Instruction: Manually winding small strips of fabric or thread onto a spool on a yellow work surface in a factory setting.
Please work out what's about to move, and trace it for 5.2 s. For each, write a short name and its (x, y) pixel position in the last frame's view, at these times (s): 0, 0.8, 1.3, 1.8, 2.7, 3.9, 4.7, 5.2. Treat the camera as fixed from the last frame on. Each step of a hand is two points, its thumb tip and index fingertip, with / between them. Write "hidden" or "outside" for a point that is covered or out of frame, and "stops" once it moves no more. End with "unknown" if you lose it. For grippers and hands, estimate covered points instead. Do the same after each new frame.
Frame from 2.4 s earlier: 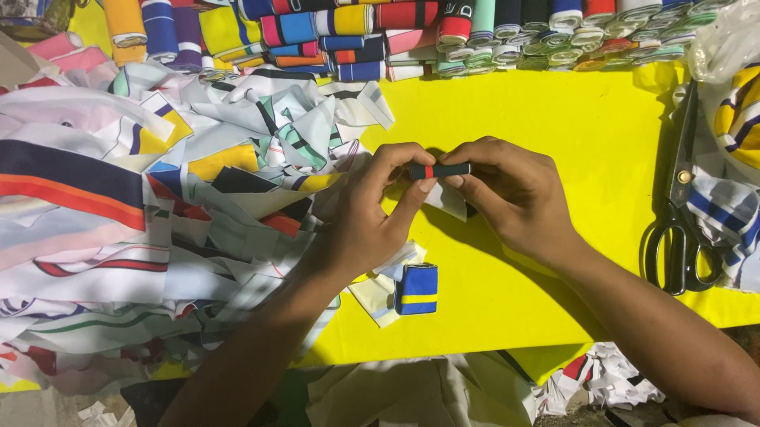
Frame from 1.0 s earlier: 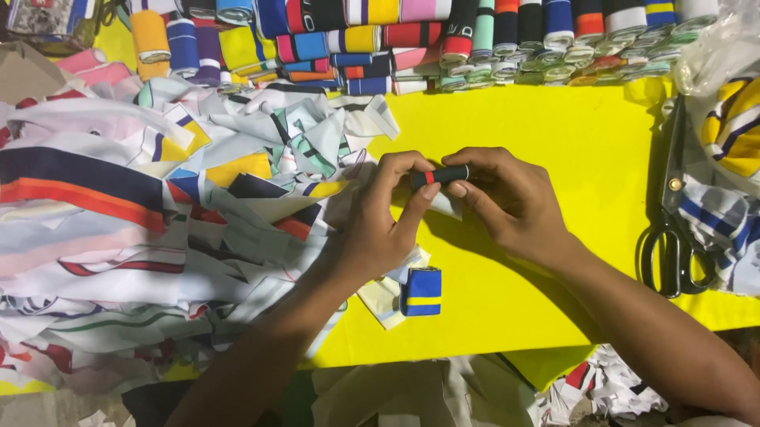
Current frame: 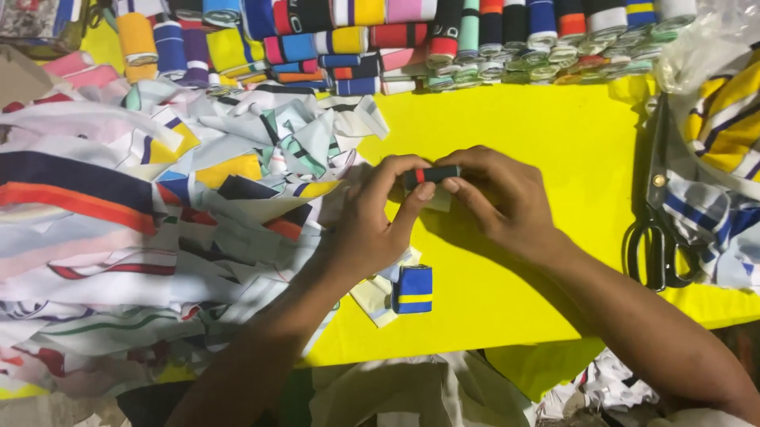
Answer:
left hand: (427, 192)/(423, 165) (422, 192)/(421, 160) (422, 189)/(417, 154) (423, 190)/(414, 164) (416, 182)/(408, 152) (427, 191)/(418, 163) stops
right hand: (451, 179)/(442, 156) (450, 184)/(440, 159) (445, 182)/(434, 166) (444, 179)/(434, 152) (436, 187)/(424, 154) (446, 176)/(439, 143) (439, 182)/(428, 161) (439, 186)/(424, 164)

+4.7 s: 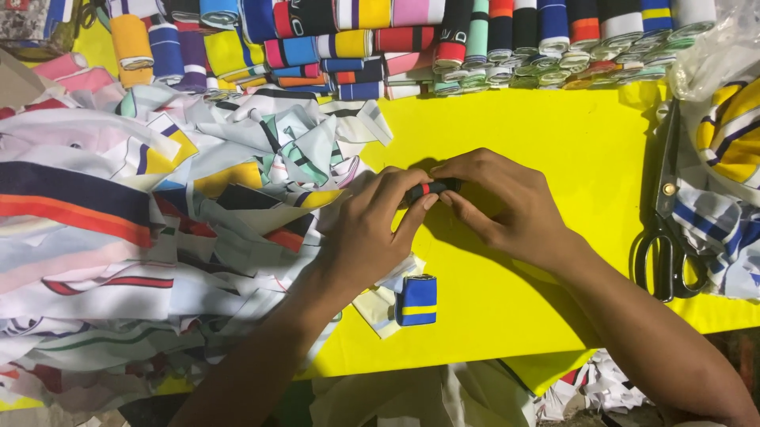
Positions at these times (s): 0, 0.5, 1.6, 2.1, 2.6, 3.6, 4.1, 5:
black fabric roll with red stripe: (432, 189) (434, 188) (499, 184) hidden hidden hidden hidden hidden
blue fabric roll with yellow stripe and white end: (418, 300) (418, 300) (418, 300) (418, 300) (418, 300) (418, 300) (411, 292) (454, 287)
left hand: (433, 202)/(429, 173) (433, 196)/(429, 176) (455, 225)/(465, 200) (551, 79)/(565, 40) (565, 41)/outside (448, 156)/(467, 137) (371, 256)/(376, 238) (433, 308)/(428, 252)
right hand: (445, 193)/(434, 171) (445, 196)/(430, 175) (517, 196)/(507, 170) unknown

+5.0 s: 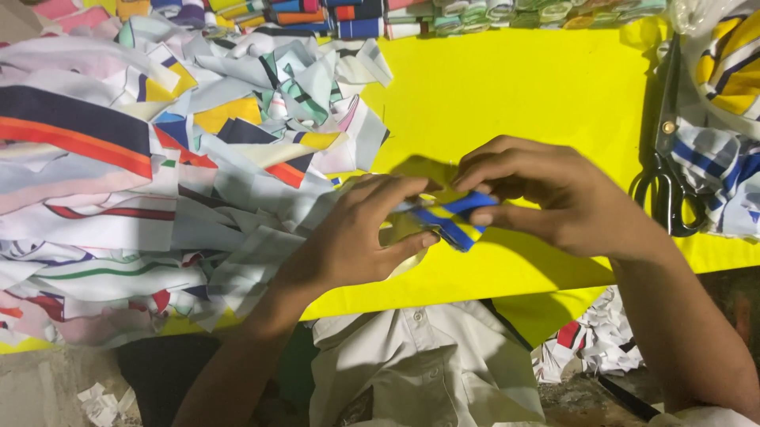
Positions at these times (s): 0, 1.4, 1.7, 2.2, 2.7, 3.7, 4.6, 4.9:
blue fabric roll with yellow stripe and white end: (456, 219) (448, 106) (438, 110) (436, 121) (438, 127) (433, 113) stops
left hand: (434, 244)/(430, 189) (439, 120)/(432, 97) (428, 128)/(423, 103) (422, 138)/(424, 110) (403, 133)/(419, 113) (425, 132)/(420, 93) stops
right hand: (478, 222)/(458, 192) (451, 124)/(451, 102) (449, 128)/(442, 103) (456, 129)/(443, 108) (465, 121)/(445, 109) (450, 130)/(438, 103) (449, 129)/(445, 103) (446, 126)/(443, 90)

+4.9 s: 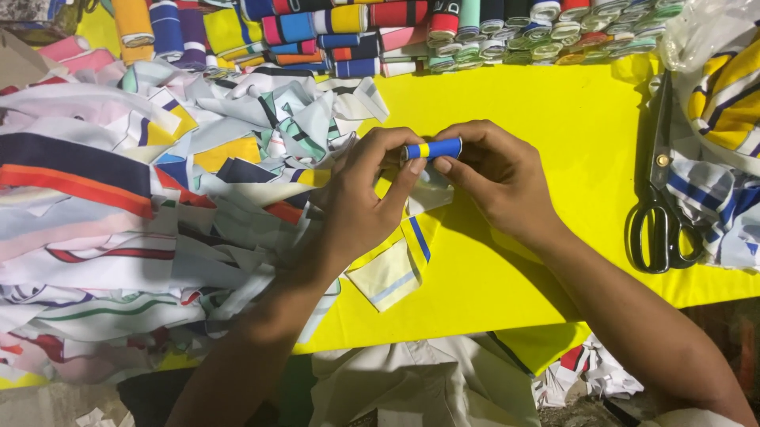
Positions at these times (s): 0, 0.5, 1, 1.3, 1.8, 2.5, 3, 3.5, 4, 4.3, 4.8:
right hand: (442, 164)/(438, 131) (451, 163)/(440, 145) (443, 168)/(440, 134) (446, 164)/(437, 140) (447, 164)/(437, 143) (444, 157)/(428, 117) (450, 159)/(435, 133) (444, 165)/(435, 133) (441, 165)/(431, 139) stops

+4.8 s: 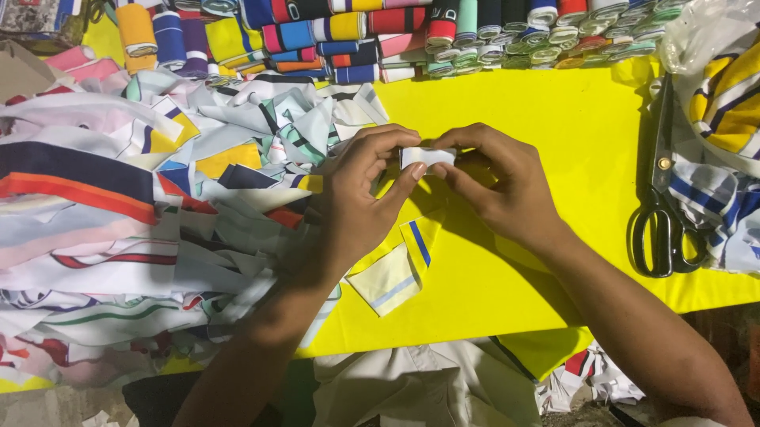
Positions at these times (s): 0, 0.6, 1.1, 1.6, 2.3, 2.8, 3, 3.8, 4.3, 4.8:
blue fabric roll with yellow stripe and white end: (427, 158) (453, 171) outside outside outside outside hidden hidden hidden hidden
pile of multicolored fabric scraps: (172, 218) (172, 218) (172, 218) (172, 218) (172, 218) (172, 218) (172, 218) (176, 225) (163, 222) (217, 228)
left hand: (423, 170)/(417, 140) (445, 191)/(452, 159) (461, 106)/(472, 82) (511, 28)/outside outside outside (361, 71)/(366, 54) (86, 268)/outside (174, 273)/(120, 267) (253, 300)/(152, 268)
right hand: (437, 172)/(431, 146) (464, 184)/(460, 165) unknown

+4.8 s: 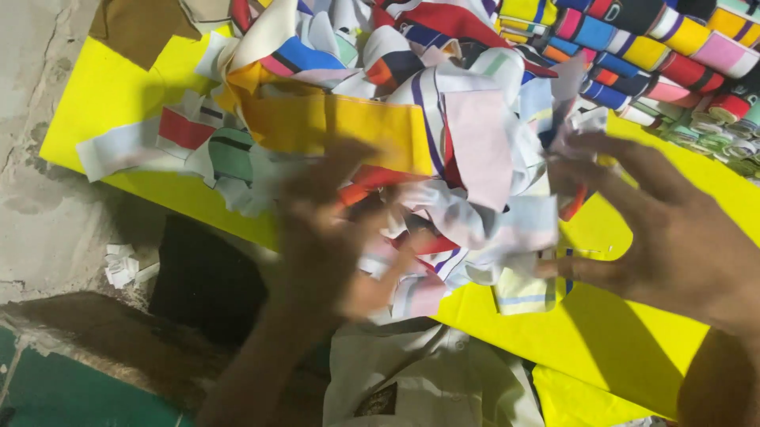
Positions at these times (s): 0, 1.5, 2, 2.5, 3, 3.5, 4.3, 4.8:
pile of multicolored fabric scraps: (392, 154) (376, 142) (392, 136) stops
navy and orange fabric strip with white end: hidden (551, 168) (626, 237) (670, 264) (697, 238) (685, 244) (694, 202) (675, 201)
left hand: (437, 243)/(425, 172) (513, 223)/(523, 166) (590, 234)/(625, 208) (635, 257)/(675, 238) (650, 250)/(657, 219) (535, 178)/(534, 174) (699, 217)/(724, 162) (655, 222)/(681, 181)
right hand: (553, 273)/(557, 161) (565, 213)/(573, 183) (675, 246)/(663, 248) outside (757, 244)/(718, 246) outside (678, 233)/(680, 220) (680, 222)/(681, 219)

